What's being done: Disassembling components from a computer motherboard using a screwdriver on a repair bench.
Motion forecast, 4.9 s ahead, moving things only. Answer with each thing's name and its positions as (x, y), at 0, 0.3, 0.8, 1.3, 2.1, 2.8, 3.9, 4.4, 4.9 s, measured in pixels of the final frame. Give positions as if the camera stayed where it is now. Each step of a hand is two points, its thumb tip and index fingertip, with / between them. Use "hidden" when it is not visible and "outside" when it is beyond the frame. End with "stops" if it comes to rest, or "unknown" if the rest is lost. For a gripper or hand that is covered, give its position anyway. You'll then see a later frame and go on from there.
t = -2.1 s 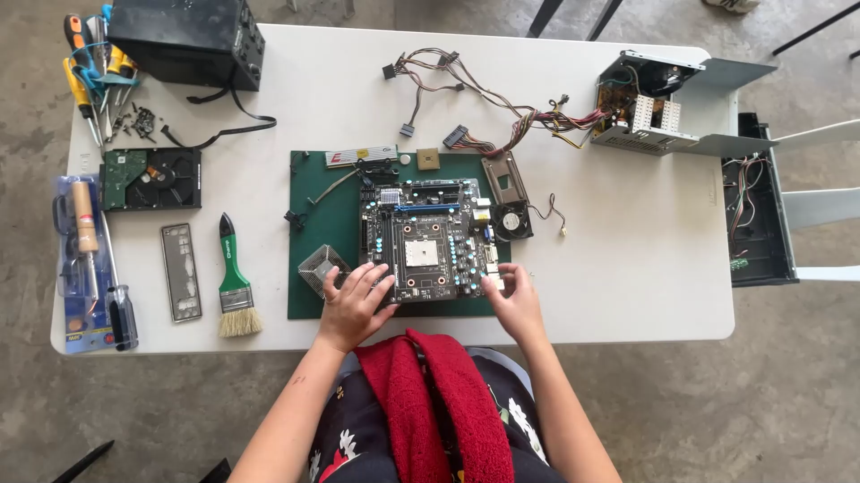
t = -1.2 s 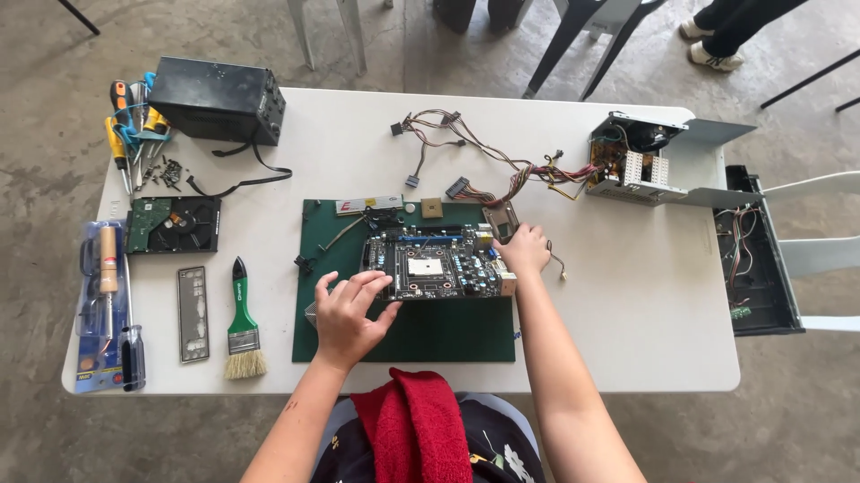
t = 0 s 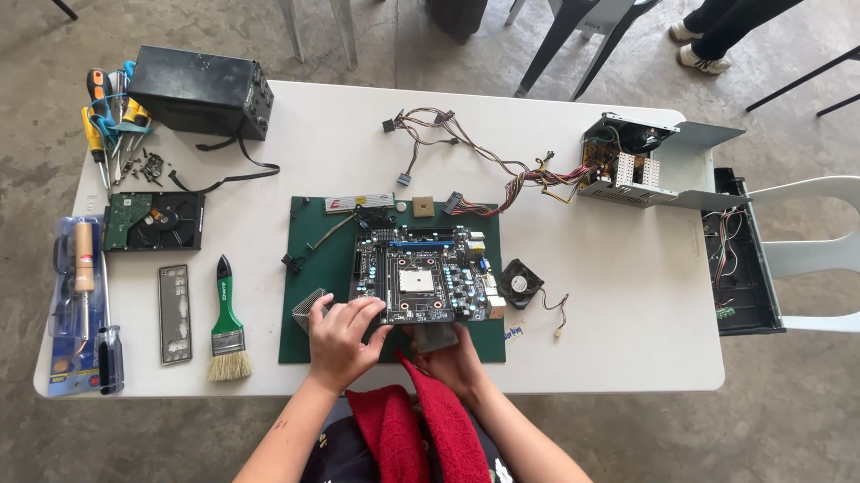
black motherboard: (425, 275) (420, 283) (417, 285) (417, 288) (416, 290) (421, 288) (429, 297) (422, 309) (427, 306)
left hand: (391, 323)/(384, 304) (390, 337)/(383, 319) (388, 347)/(382, 333) (388, 350)/(382, 338) (387, 352)/(382, 342) (371, 300)/(350, 291) (369, 286)/(388, 291) (363, 303)/(378, 302) (369, 303)/(383, 302)
right hand: (453, 318)/(423, 316) (448, 296)/(416, 294) (438, 302)/(410, 300) (432, 307)/(407, 308) (432, 307)/(408, 306) (439, 311)/(417, 302) (527, 338)/(496, 342) (534, 321)/(479, 311) (464, 374)/(455, 366)

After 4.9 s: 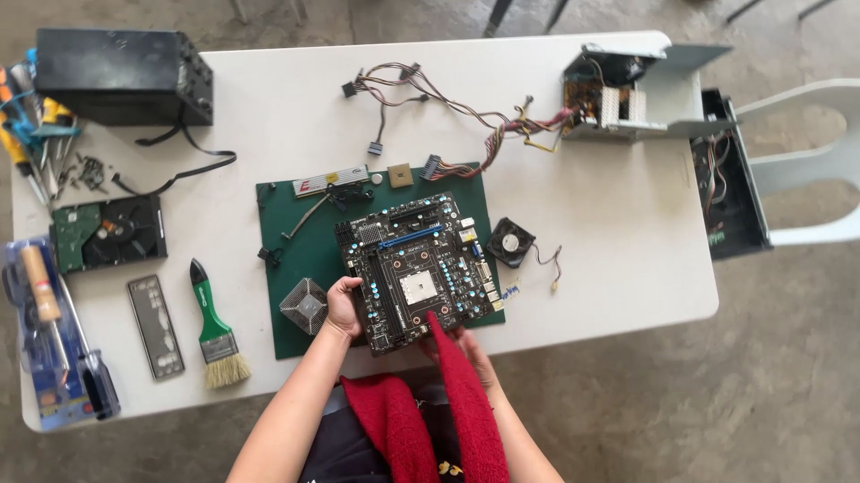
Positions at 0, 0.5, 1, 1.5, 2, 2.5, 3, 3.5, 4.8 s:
left hand: (357, 278)/(372, 275) (350, 272)/(339, 256) (412, 316)/(416, 263) (413, 314)/(414, 266) (413, 310)/(418, 267) (413, 312)/(418, 269) (414, 314)/(421, 266) (416, 311)/(420, 262) (410, 323)/(401, 282)
right hand: (463, 338)/(453, 331) (436, 328)/(431, 324) (436, 322)/(435, 322) (425, 322)/(436, 321) (431, 336)/(443, 330) (406, 345)/(436, 326) (435, 364)/(433, 326) (439, 352)/(431, 325) (438, 344)/(430, 325)

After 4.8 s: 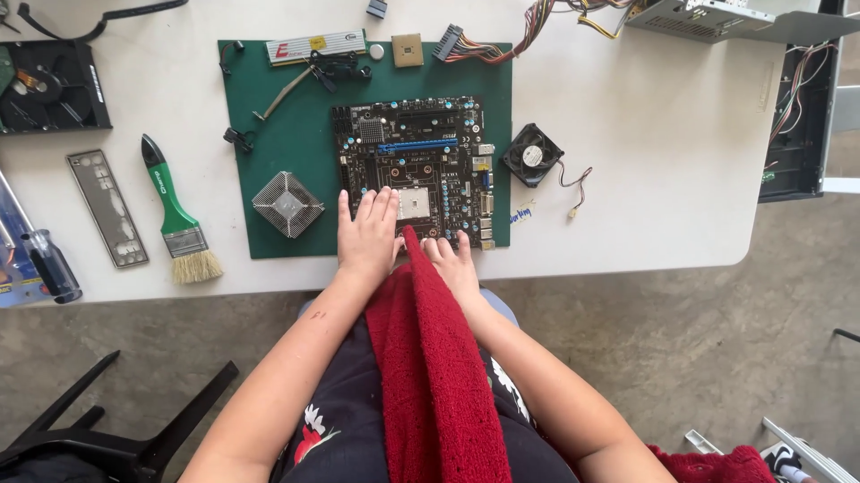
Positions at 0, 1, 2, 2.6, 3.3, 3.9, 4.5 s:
left hand: (401, 242)/(394, 195) (398, 250)/(394, 195) (400, 246)/(396, 194) (402, 245)/(395, 194) (411, 241)/(396, 198) (287, 211)/(283, 189) outside
right hand: (430, 267)/(423, 245) (403, 299)/(407, 312) (425, 283)/(414, 243) (413, 283)/(420, 242) (411, 272)/(416, 246) (328, 312)/(300, 301) (88, 336)/(84, 329)

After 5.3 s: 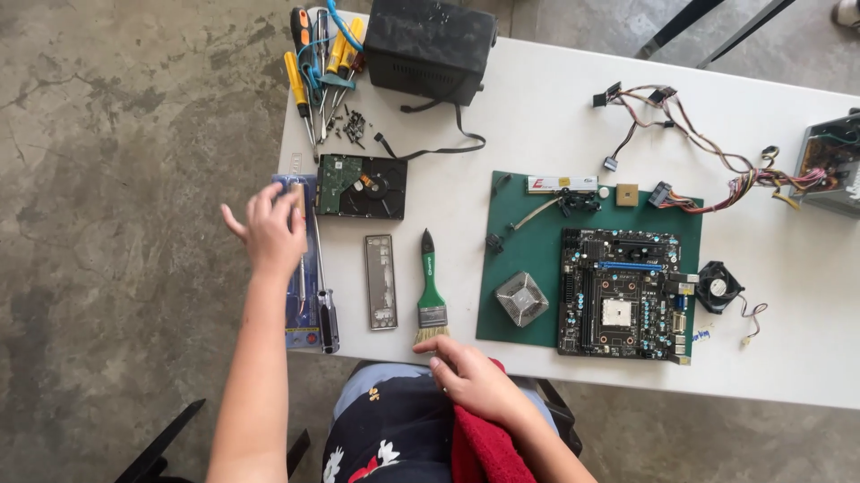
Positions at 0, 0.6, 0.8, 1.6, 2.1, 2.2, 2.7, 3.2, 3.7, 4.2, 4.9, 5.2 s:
black plastic retention bracket: (579, 205) (579, 205) (579, 205) (597, 234) (646, 288) (648, 290) (641, 297) (627, 290) stops
left hand: (297, 211)/(298, 194) (473, 224)/(484, 213) (514, 215)/(527, 206) (595, 242)/(605, 233) (653, 286)/(662, 288) (655, 290)/(673, 278) (643, 303)/(652, 289) (614, 292)/(622, 285) (606, 292)/(607, 280) (607, 295)/(607, 288) (610, 293)/(610, 280) (607, 300)/(614, 280)
right hand: (432, 361)/(414, 355) (526, 372)/(502, 366) (567, 377)/(540, 369) (646, 318)/(640, 293) (652, 309)/(644, 286) (647, 302)/(644, 284) (651, 295)/(648, 293) (649, 299)/(646, 284) (640, 294)/(642, 286) (645, 296)/(643, 287) (655, 298)/(654, 280) (678, 299)/(697, 265)

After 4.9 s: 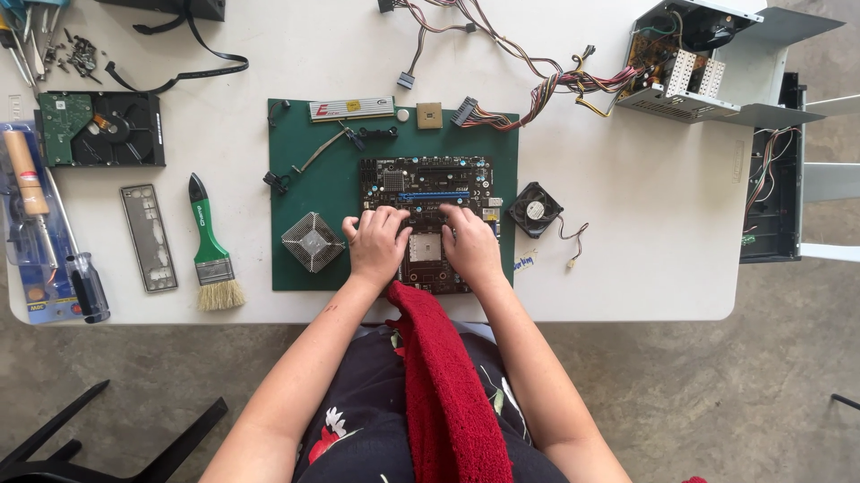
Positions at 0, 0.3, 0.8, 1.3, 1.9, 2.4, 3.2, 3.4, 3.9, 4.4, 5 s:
long screwdriver with dark handle: hidden hidden (66, 262) (66, 262) (66, 262) (66, 262) (66, 262) (66, 262) (71, 265) (200, 209) (578, 295)
left hand: (409, 228)/(406, 214) (389, 235)/(388, 213) (225, 190)/(231, 180) (41, 56)/(47, 47) (51, 44)/(72, 45) (57, 42)/(66, 37) (22, 32)/(34, 41) outside outside (50, 204)/(63, 224) (358, 293)/(365, 311)
right hand: (446, 228)/(441, 209) (453, 226)/(464, 187) (273, 295)/(258, 283) (111, 326)/(107, 317) (82, 321)/(80, 312) (80, 317)/(80, 309) (101, 306)/(101, 298) (123, 296)/(107, 270) (57, 303)/(49, 308) (227, 219)/(236, 195) (653, 324)/(648, 281)

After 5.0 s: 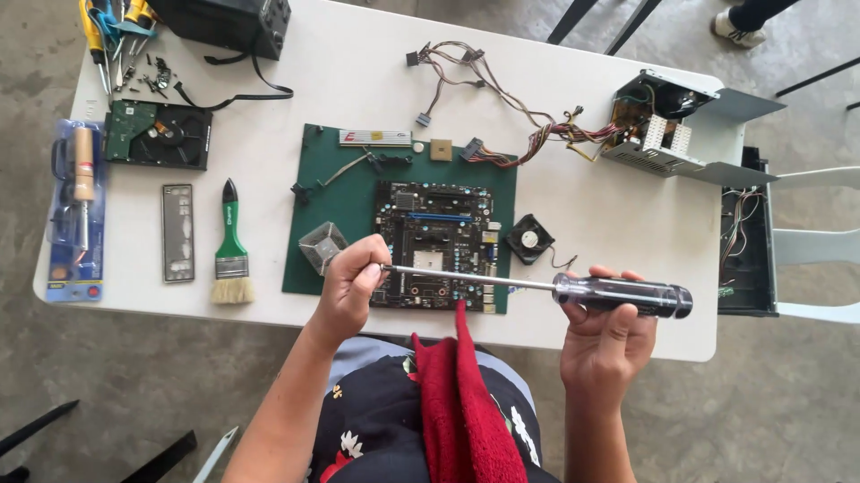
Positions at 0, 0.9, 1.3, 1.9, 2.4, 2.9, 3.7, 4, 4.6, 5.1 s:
long screwdriver with dark handle: (564, 288) (636, 250) (548, 240) (545, 249) (540, 252) (521, 236) (511, 226) (515, 229) (510, 230) (515, 220)
small dark screw: (384, 267) (500, 228) hidden hidden hidden hidden hidden hidden hidden hidden
left hand: (376, 261)/(379, 281) (425, 230)/(421, 249) (436, 251)/(433, 240) (437, 250)/(434, 241) (437, 251)/(434, 242) (436, 251)/(433, 243) (435, 252)/(431, 245) (435, 252)/(431, 245) (419, 255)/(418, 240) (418, 255)/(416, 241)
right hand: (628, 307)/(624, 275) (650, 266)/(668, 246) (541, 252)/(559, 232) (540, 260)/(556, 241) (532, 264)/(548, 245) (487, 244)/(518, 212) (488, 231)/(513, 202) (481, 225)/(513, 215) (507, 236)/(500, 220) (487, 220)/(520, 205)

